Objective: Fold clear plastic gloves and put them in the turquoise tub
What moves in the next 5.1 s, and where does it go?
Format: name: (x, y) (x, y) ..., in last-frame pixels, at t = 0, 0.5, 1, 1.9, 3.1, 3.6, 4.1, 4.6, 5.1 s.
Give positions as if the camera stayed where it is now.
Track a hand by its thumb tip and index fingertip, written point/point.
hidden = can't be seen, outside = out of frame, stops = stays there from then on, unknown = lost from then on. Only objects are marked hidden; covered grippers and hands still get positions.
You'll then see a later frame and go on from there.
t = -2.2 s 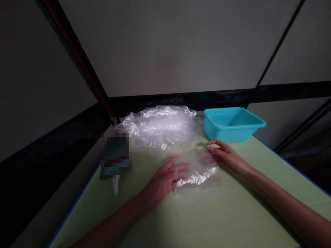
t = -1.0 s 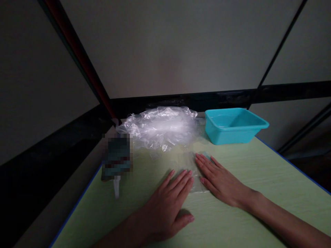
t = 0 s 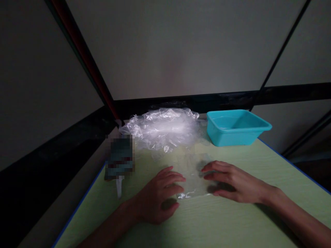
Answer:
clear plastic glove: (193, 176) (195, 177) (198, 177) (198, 175) (188, 183) (194, 182) (191, 183) (190, 184) (191, 188)
left hand: (175, 205)/(185, 197) (173, 206)/(180, 205) (179, 203)/(186, 195) (182, 200)/(187, 190) (187, 154)/(185, 157) (173, 160)/(175, 157) (166, 172)/(166, 171) (166, 224)/(163, 221) (179, 210)/(179, 215)
right hand: (215, 194)/(204, 182) (217, 190)/(218, 193) (223, 193)/(227, 199) (221, 179)/(216, 180) (215, 193)/(216, 193) (216, 166)/(211, 163) (203, 181)/(192, 163) (203, 181)/(192, 163) (202, 177)/(193, 159)

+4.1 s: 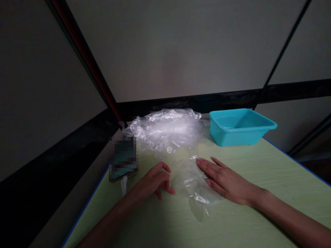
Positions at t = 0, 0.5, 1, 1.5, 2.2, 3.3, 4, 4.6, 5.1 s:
clear plastic glove: (195, 185) (195, 185) (196, 190) (198, 190) (197, 191) (201, 192) stops
left hand: (170, 174)/(170, 173) (172, 227)/(169, 224) (184, 212)/(185, 217) (210, 202)/(197, 166) (175, 179)/(175, 167) (187, 192)/(187, 169) (177, 174)/(178, 175) stops
right hand: (207, 182)/(196, 164) (207, 182)/(195, 164) (206, 178)/(197, 160) (201, 181)/(194, 162) (205, 183)/(199, 163) (205, 183)/(198, 161) (232, 209)/(234, 218) (238, 207)/(237, 219) (239, 204)/(240, 217)

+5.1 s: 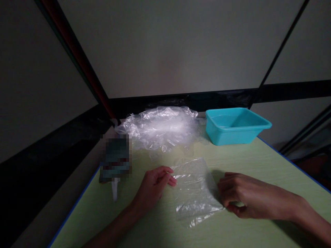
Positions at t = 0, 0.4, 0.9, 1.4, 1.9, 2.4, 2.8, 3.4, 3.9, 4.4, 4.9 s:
clear plastic glove: (195, 191) (194, 188) (195, 189) (195, 188) (195, 190) (195, 189) (194, 190) (193, 184) (191, 173) (188, 171) (187, 172)
right hand: (234, 204)/(234, 217) (233, 201)/(219, 203) (226, 202)/(225, 210) (227, 198)/(223, 206) (229, 201)/(223, 207) (226, 198)/(220, 202) (217, 190)/(213, 192) (216, 185)/(209, 185) (210, 170)/(215, 175) (207, 165)/(208, 159) (202, 173)/(196, 154)

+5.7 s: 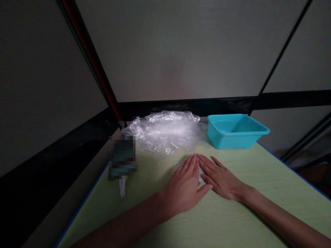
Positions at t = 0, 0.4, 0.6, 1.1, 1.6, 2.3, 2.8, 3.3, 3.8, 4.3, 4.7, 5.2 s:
clear plastic glove: (195, 173) (191, 173) (192, 173) (189, 174) (190, 174) (189, 185) (188, 181) (187, 180) (188, 179) (187, 179) (187, 179) (189, 185)
left hand: (209, 185)/(200, 161) (217, 191)/(200, 164) (209, 190)/(194, 165) (191, 193)/(182, 168) (180, 193)/(180, 167) (164, 170)/(166, 155) (196, 241)/(207, 199) (199, 242)/(208, 200) (199, 242)/(210, 202) (199, 241)/(210, 202) (198, 243)/(211, 203) (173, 170)/(174, 165)

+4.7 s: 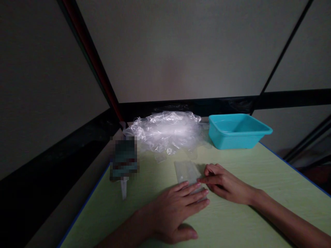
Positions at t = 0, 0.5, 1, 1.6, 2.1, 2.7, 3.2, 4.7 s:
clear plastic glove: (189, 179) (191, 185) (192, 185) (191, 185) (191, 185) (191, 175) (189, 173) (187, 172)
left hand: (201, 244)/(213, 203) (175, 170)/(175, 165) (175, 173)/(176, 169) (177, 175)/(178, 171) (177, 176)/(177, 172) (174, 182)/(178, 173) (179, 181)/(177, 166) (176, 175)/(173, 164)
right hand: (209, 185)/(197, 185) (210, 185)/(196, 184) (211, 197)/(212, 202) (212, 202)/(212, 210) (211, 201)/(210, 206) (206, 180)/(208, 183) (196, 173)/(201, 168) (186, 196)/(181, 165)

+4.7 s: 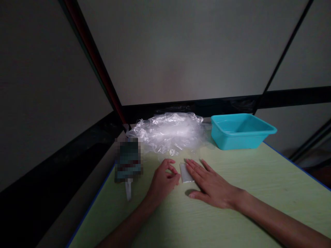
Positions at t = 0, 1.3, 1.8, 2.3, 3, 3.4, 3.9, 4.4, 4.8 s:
clear plastic glove: (190, 173) (191, 173) (191, 173) (192, 173) (191, 173) (192, 173) (191, 172) (195, 180) (194, 179)
left hand: (179, 176)/(176, 165) (194, 199)/(192, 172) (192, 198)/(191, 172) (190, 197)/(191, 171) (188, 195)/(191, 174) (185, 191)/(187, 168) (184, 190)/(187, 168) (185, 180)/(184, 184) (187, 179)/(184, 183)
right hand: (190, 197)/(185, 166) (193, 188)/(186, 167) (193, 188)/(186, 166) (199, 191)/(192, 164) (200, 193)/(191, 167) (204, 189)/(196, 177) (202, 177)/(197, 181) (202, 169)/(206, 174) (197, 176)/(200, 166)

